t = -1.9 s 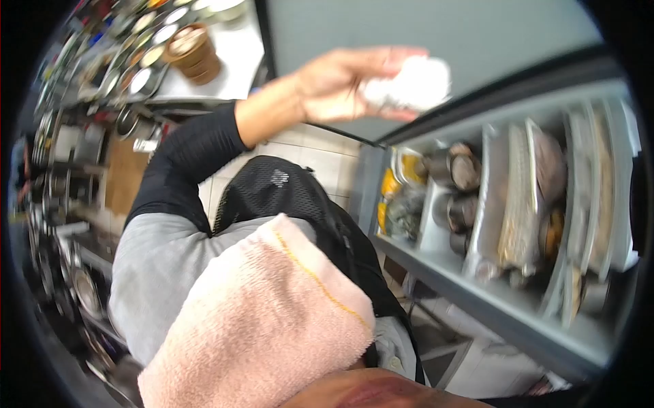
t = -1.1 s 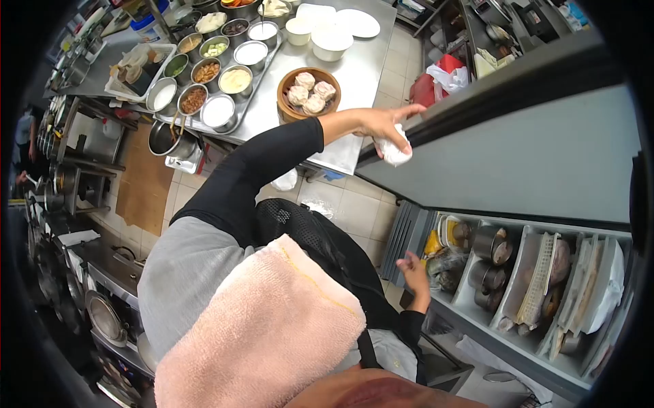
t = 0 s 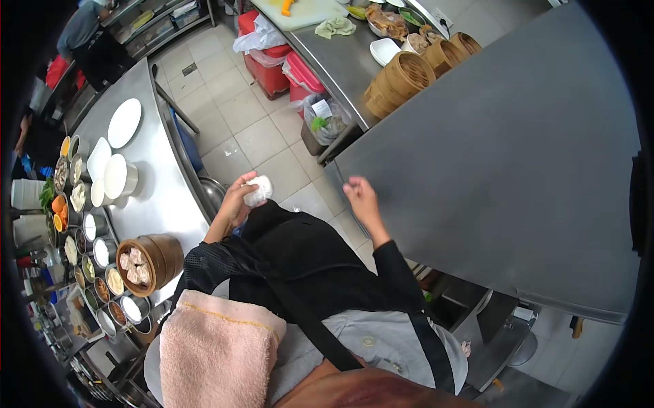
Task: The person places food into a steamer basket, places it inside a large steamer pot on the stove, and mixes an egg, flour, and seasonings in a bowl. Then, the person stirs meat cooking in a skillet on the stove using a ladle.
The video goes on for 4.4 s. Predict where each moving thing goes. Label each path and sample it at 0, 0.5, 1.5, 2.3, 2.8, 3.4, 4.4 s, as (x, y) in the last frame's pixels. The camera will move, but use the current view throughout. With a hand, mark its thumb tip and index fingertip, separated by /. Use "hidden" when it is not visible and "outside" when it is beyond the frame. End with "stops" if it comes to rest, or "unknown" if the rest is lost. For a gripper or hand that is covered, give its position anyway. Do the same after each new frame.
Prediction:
clump of white frozen dumplings: (257, 191) (247, 106) (241, 73) (199, 74) (189, 65) (204, 24) outside
bamboo steamer basket: (411, 73) (411, 73) (403, 37) (283, 1) outside stops
left hand: (256, 186)/(257, 174) (242, 99)/(245, 96) (238, 64)/(237, 65) (195, 71)/(191, 74) (186, 62)/(177, 70) (203, 20)/(199, 22) outside
right hand: (347, 187)/(351, 181) (331, 83)/(338, 77) (378, 47)/(391, 45) (276, 7)/(282, 8) (219, 29)/(213, 26) outside outside

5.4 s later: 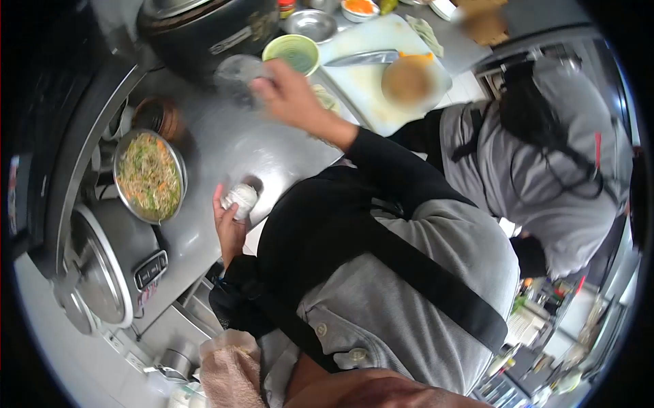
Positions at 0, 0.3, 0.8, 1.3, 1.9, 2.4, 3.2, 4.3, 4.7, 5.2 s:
clump of white frozen dumplings: (241, 200) (262, 183) (338, 177) (410, 163) (505, 169) (524, 174) (534, 176) (530, 173) (529, 171) (535, 189)
bamboo steamer basket: (408, 81) (408, 81) (392, 114) (499, 184) (523, 222) stops
perforated metal steamer liner: (241, 80) (418, 106) (405, 117) (502, 186) (516, 206) (523, 219) stops
orange carrot slices: hidden hidden hidden hidden hidden hidden hidden (522, 297) (523, 317) (531, 220)
left hand: (236, 204)/(222, 184) (258, 186)/(247, 156) (339, 177)/(326, 152) (413, 164)/(410, 138) (510, 169)/(508, 154) (528, 173)/(527, 167) (539, 176)/(536, 173) (535, 172)/(532, 166) (533, 170)/(530, 166) (540, 187)/(536, 188)
right hand: (256, 84)/(264, 68) (428, 111)/(438, 108) (408, 143)/(414, 136) (497, 200)/(504, 202) (536, 214)/(539, 216) (552, 203)/(556, 203) (525, 298)/(526, 297) (524, 295)/(521, 300) (525, 320)/(524, 320) (533, 217)/(530, 220)

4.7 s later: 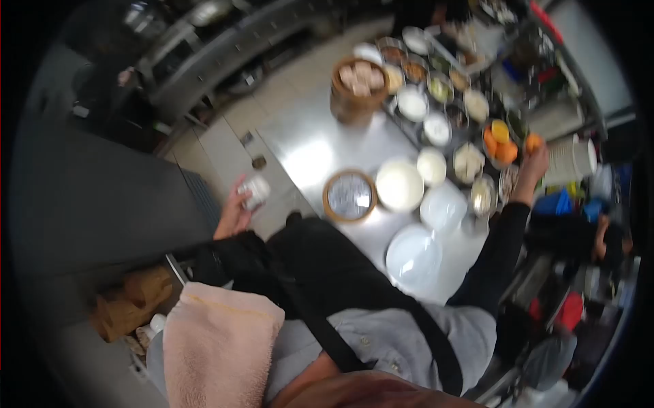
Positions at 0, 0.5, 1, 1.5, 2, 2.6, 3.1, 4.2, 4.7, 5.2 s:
clump of white frozen dumplings: (254, 191) (281, 186) (281, 192) (282, 191) (293, 194) (294, 196) (295, 198) (297, 191) (300, 189) (383, 190)
orange carrot slices: (532, 143) (348, 192) (340, 198) (339, 196) hidden hidden hidden hidden hidden (336, 202)
left hand: (249, 192)/(244, 176) (273, 182)/(280, 168) (273, 189)/(278, 172) (276, 188)/(281, 172) (290, 195)/(291, 169) (291, 199)/(290, 170) (290, 197)/(290, 170) (286, 188)/(295, 185) (283, 184)/(296, 180) (325, 182)/(332, 177)
right hand: (541, 143)/(539, 138) (340, 191)/(348, 189) (341, 200)/(346, 191) (349, 194)/(352, 186) (298, 198)/(304, 184) (302, 199)/(304, 185) (304, 198)/(305, 186) (305, 187)/(304, 181) (313, 183)/(307, 178) (394, 195)/(384, 186)

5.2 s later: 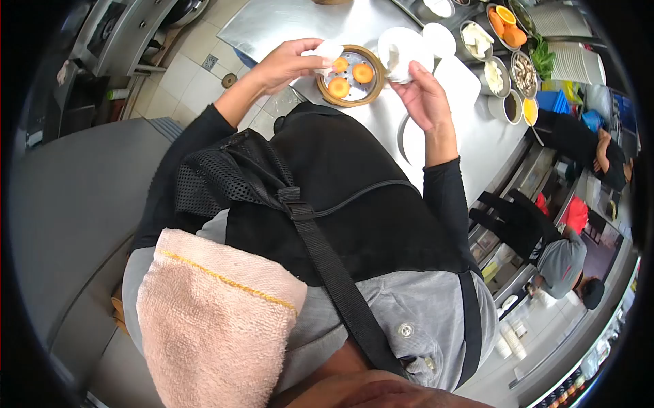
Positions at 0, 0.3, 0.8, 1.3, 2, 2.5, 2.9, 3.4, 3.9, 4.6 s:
clump of white frozen dumplings: (401, 61) (421, 78) (402, 66) (367, 41) (353, 35) (291, 40) (217, 220) (293, 327) (299, 333) (297, 334)
white dumpling: (327, 55) (365, 73) (359, 74) (359, 74) (359, 74) hidden hidden hidden hidden hidden
knife with orange handle: hidden hidden hidden hidden hidden hidden (289, 331) (289, 331) (282, 333) (281, 358)
left hand: (328, 58)/(333, 53) (366, 82)/(364, 65) (385, 76)/(402, 46) (362, 14)/(363, 33) (350, 8)/(359, 22) (270, 29)/(288, 35) (203, 224)/(212, 206) (294, 329)/(293, 330) (302, 331)/(300, 335) (298, 327)/(301, 337)
right hand: (416, 65)/(400, 56) (435, 85)/(423, 77) (420, 63)/(400, 65) (383, 22)/(376, 33) (364, 10)/(364, 30) (293, 58)/(298, 30) (221, 212)/(202, 227) (267, 321)/(263, 324) (277, 326)/(270, 325) (267, 359)/(271, 358)

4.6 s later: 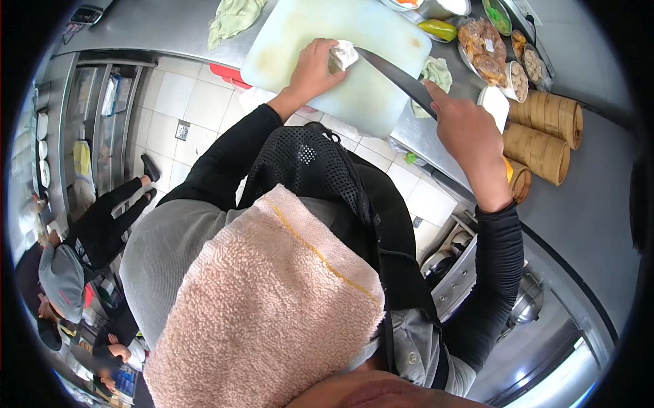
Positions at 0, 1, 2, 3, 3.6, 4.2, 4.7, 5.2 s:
clump of white frozen dumplings: (343, 54) (350, 57) (349, 54) (343, 41) (436, 118) (433, 288) (422, 311) (423, 315)
knife with orange handle: (414, 90) (407, 56) (415, 59) (407, 61) (410, 61) hidden hidden hidden
left hand: (344, 71)/(336, 45) (351, 74)/(346, 53) (347, 72)/(335, 47) (343, 34)/(350, 38) (438, 108)/(439, 111) (440, 290)/(434, 286) (420, 316)/(422, 309) (423, 319)/(422, 313)
right hand: (446, 110)/(433, 87) (421, 54)/(418, 53) (434, 54)/(424, 48) (414, 95)/(411, 75) (443, 127)/(445, 112) (431, 295)/(435, 285) (418, 316)/(420, 307) (419, 321)/(420, 314)

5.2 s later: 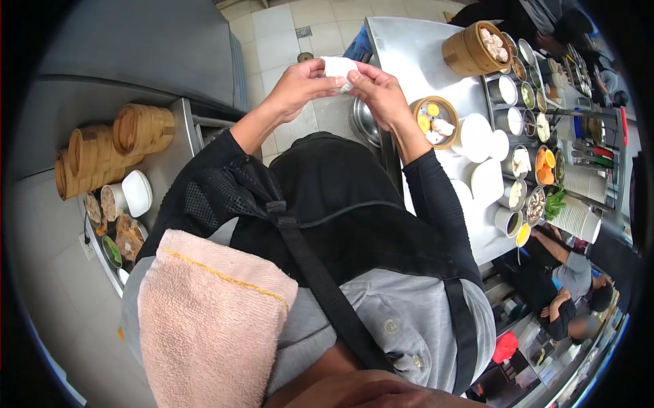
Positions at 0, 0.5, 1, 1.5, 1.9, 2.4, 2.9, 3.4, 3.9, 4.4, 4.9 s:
clump of white frozen dumplings: (338, 73) (342, 74) (384, 87) (420, 107) (440, 122) (438, 122) (433, 121) (431, 126) (432, 128) (402, 80) outside
white dumpling: (442, 128) (442, 128) (442, 128) hidden hidden hidden hidden (446, 128) (449, 129) (422, 76) outside
white dumpling: hidden (394, 85) (436, 108) (438, 109) (440, 109) (443, 110) (443, 110) (443, 110) (443, 112) (410, 58) outside
bamboo steamer basket: (434, 122) (434, 122) (434, 122) (434, 122) (434, 122) (434, 122) (434, 122) (434, 122) (435, 123) (405, 77) outside
orange carrot slices: (427, 117) (427, 117) (427, 117) (427, 117) (427, 117) (427, 117) (427, 117) (427, 117) (438, 117) (408, 70) outside
left hand: (341, 78)/(341, 69) (351, 78)/(350, 69) (381, 87)/(383, 80) (417, 109)/(424, 98) (431, 127)/(439, 110) (416, 117)/(418, 93) (393, 107)/(393, 85) (395, 109)/(397, 92) (432, 122)/(442, 96) (289, 88)/(276, 66) (237, 47)/(222, 35)
right hand: (353, 72)/(347, 65) (403, 88)/(394, 74) (444, 114)/(447, 104) (433, 130)/(440, 113) (442, 131)/(450, 118) (432, 126)/(444, 130) (429, 122)/(440, 119) (449, 136)/(457, 129) (430, 153)/(443, 143) (415, 107)/(426, 94) outside

